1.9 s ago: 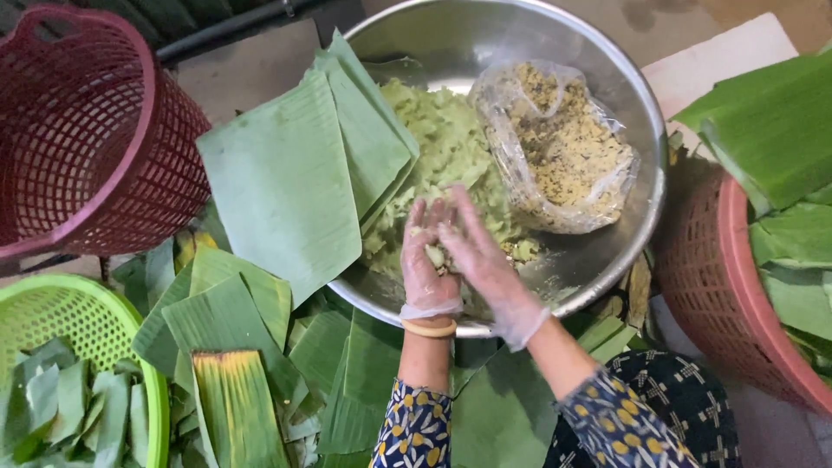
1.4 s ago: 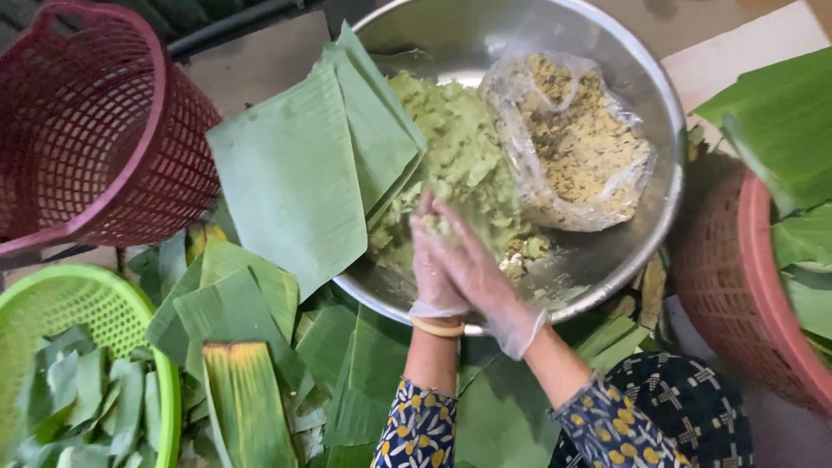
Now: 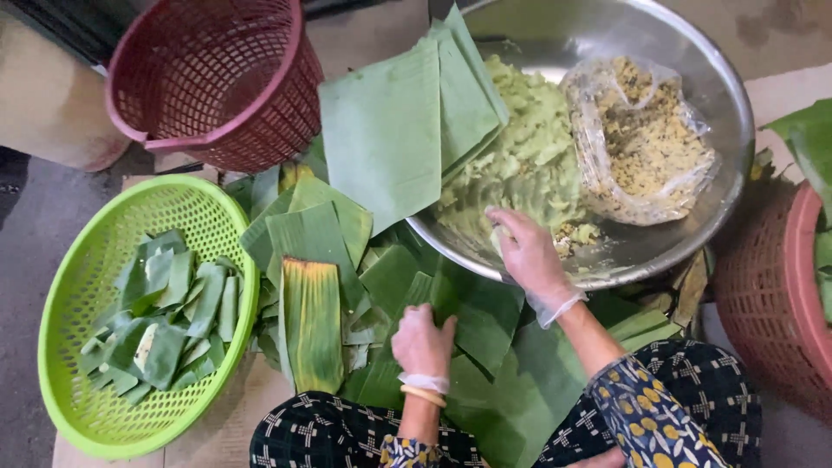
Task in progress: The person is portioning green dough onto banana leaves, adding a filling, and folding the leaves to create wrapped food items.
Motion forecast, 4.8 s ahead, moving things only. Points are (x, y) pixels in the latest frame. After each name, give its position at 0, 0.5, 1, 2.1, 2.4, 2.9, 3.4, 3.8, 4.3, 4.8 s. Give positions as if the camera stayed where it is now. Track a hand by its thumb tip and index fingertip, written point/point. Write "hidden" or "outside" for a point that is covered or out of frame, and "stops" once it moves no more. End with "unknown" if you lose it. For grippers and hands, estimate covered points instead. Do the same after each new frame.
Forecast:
green dough portion: (501, 239) (414, 321) (438, 350) (432, 330) (439, 338) (453, 361) (453, 353) (462, 380) hidden hidden
banana leaf wrapper: (471, 316) (418, 283) (441, 304) (441, 295) (452, 302) (461, 348) (463, 337) (482, 385) (448, 314) (444, 315)
left hand: (451, 321)/(426, 314) (396, 332)/(409, 304) (395, 318)/(441, 319) (397, 314)/(445, 312) (410, 317)/(454, 309) (429, 323)/(465, 329) (434, 334)/(453, 303) (448, 351)/(477, 368) (430, 340)/(457, 317) (436, 318)/(449, 314)
right hand: (502, 235)/(489, 212) (412, 322)/(403, 288) (436, 343)/(423, 316) (454, 351)/(432, 313) (455, 365)/(434, 325) (466, 342)/(457, 333) (495, 326)/(474, 281) (489, 330)/(474, 330) (450, 368)/(438, 325) (457, 362)/(459, 336)

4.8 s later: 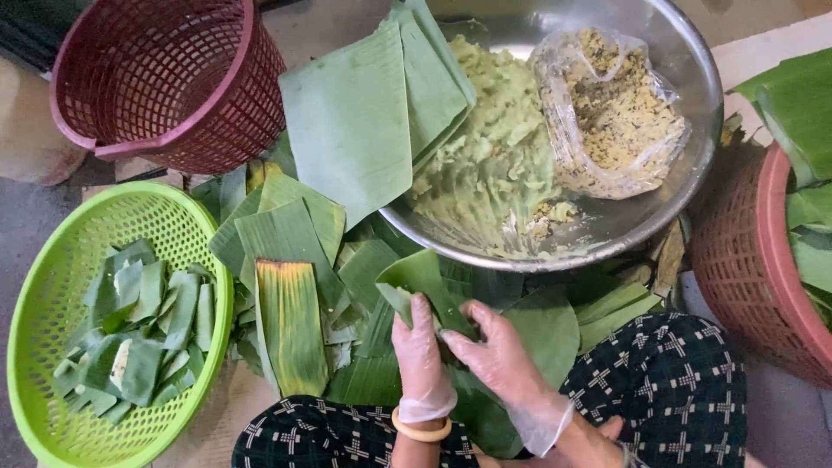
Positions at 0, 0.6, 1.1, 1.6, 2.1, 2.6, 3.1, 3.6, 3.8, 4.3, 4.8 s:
banana leaf wrapper: (426, 296) (431, 348) (418, 326) (296, 333) hidden hidden hidden hidden hidden hidden hidden
green dough portion: hidden hidden hidden hidden hidden hidden hidden hidden hidden (476, 238) (510, 229)
left hand: (418, 300)/(431, 295) (392, 313)/(419, 329) (410, 310)/(441, 311) (244, 318)/(254, 298) (119, 460)/(87, 431) (417, 192)/(420, 170) (421, 179)/(429, 161) (435, 179)/(442, 167) (453, 185)/(453, 180) (471, 197)/(470, 195) (486, 187)/(496, 182)
right hand: (443, 343)/(444, 316) (442, 350)/(422, 315) (435, 346)/(423, 312) (427, 340)/(416, 336) (441, 311)/(435, 266) (492, 258)/(493, 253) (471, 243)/(474, 241) (470, 213)/(489, 206) (476, 248)/(488, 246) (478, 247)/(489, 254) (501, 239)/(495, 227)

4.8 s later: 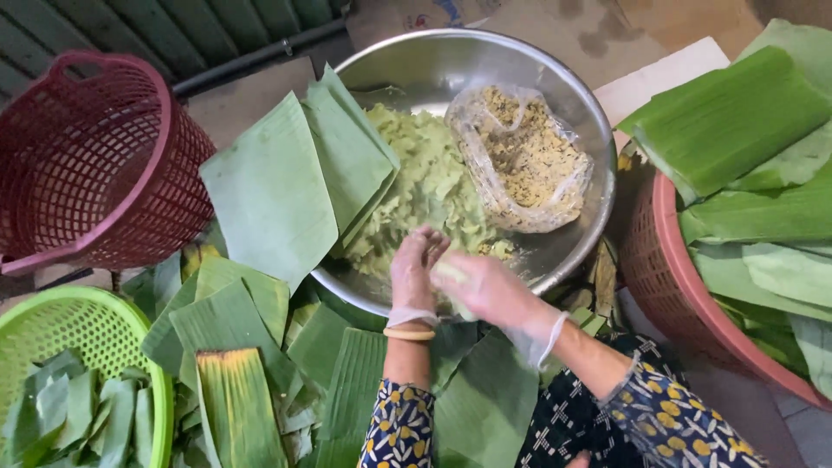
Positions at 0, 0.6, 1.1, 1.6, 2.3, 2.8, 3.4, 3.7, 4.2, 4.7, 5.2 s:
green dough portion: (449, 274) (427, 250) (430, 247) (430, 243) (425, 252) (414, 236) (422, 256) (432, 259) (421, 255) (440, 240) (428, 258)
left hand: (421, 236)/(430, 229) (421, 248)/(421, 229) (425, 229)/(423, 215) (428, 221)/(425, 213) (426, 236)/(419, 209) (387, 236)/(397, 211) (403, 231)/(405, 206) (429, 237)/(427, 215) (416, 230)/(404, 221) (459, 224)/(442, 207) (415, 240)/(428, 204)
right hand: (439, 287)/(433, 275) (437, 257)/(429, 238) (504, 176)/(493, 165) (517, 175)/(512, 176) (429, 253)/(424, 254) (414, 247)/(404, 224) (426, 252)/(421, 187) (437, 255)/(435, 253) (432, 269)/(420, 236) (445, 253)/(443, 243) (426, 253)/(426, 215)

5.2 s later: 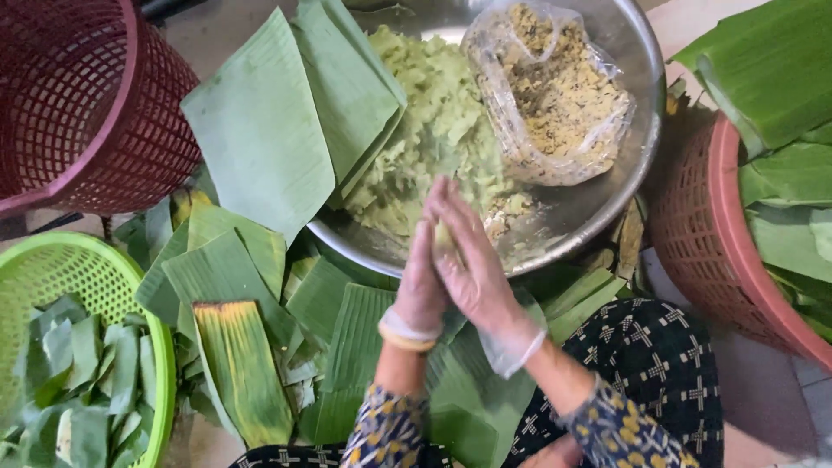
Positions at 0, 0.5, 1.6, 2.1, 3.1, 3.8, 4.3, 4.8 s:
green dough portion: (443, 242) (416, 357) (340, 360) (361, 382) hidden hidden hidden hidden
ribbed banana leaf wrapper: (360, 335) (378, 331) (346, 369) (377, 371) (390, 397) (374, 383) hidden hidden
left hand: (429, 222)/(445, 176) (368, 325)/(337, 298) (334, 372)/(313, 339) (329, 355)/(367, 361) (345, 357)/(375, 349) (323, 354)/(352, 364) (538, 426)/(464, 420) (578, 467)/(591, 440)
right hand: (441, 236)/(442, 189) (410, 326)/(396, 315) (344, 382)/(326, 337) (360, 375)/(359, 285) (383, 372)/(380, 384) (373, 394)/(381, 368) (456, 251)/(469, 236) (450, 261)/(451, 228)

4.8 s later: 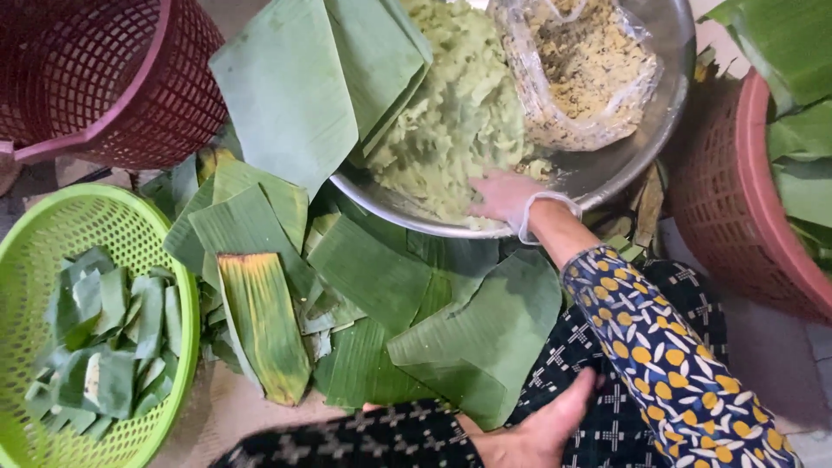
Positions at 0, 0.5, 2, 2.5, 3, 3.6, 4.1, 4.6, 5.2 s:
dark banana leaf piece: (370, 273) (370, 273) (370, 273) (370, 273) (364, 273) (356, 274) (360, 272) (328, 249) (328, 249)
left hand: (589, 394)/(601, 378) (456, 283)/(428, 258) (625, 390)/(616, 371) (334, 314)/(325, 310) (354, 289)/(336, 268) (350, 292)/(342, 272) (361, 290)/(351, 271) (353, 286)/(344, 267) (356, 275)/(351, 266)
right hand: (467, 212)/(469, 182) (467, 192)/(473, 194) (485, 183)/(482, 171) (462, 211)/(479, 220) (450, 219)/(462, 234) (446, 222)/(466, 232) (449, 251)/(458, 252) (358, 264)/(351, 260) (366, 270)/(353, 262)

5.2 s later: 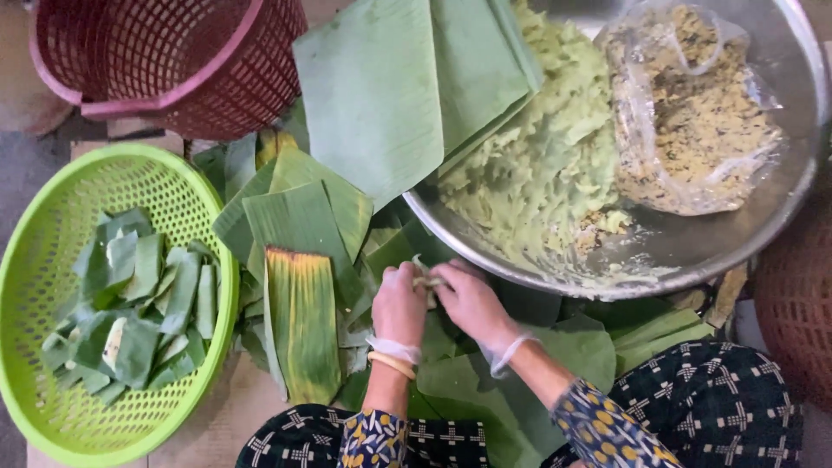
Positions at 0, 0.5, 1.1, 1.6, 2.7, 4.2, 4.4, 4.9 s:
green dough portion: (424, 279) (422, 273) (419, 273) (437, 275) (432, 287) (439, 293) stops
pinch of yellow filling: hidden hidden hidden hidden (609, 213) (445, 299) (442, 286) (446, 297)
left hand: (419, 288)/(416, 278) (408, 286)/(407, 270) (410, 281)/(407, 278) (428, 287)/(422, 278) (416, 302)/(411, 297) (430, 291)/(431, 285) (430, 289)/(432, 278) (749, 227)/(775, 145)
right hand: (440, 291)/(427, 279) (449, 298)/(432, 274) (435, 287)/(420, 272) (692, 132)/(678, 123) (602, 231)/(584, 214) (447, 299)/(444, 285) (453, 294)/(447, 276) (461, 303)/(454, 294)

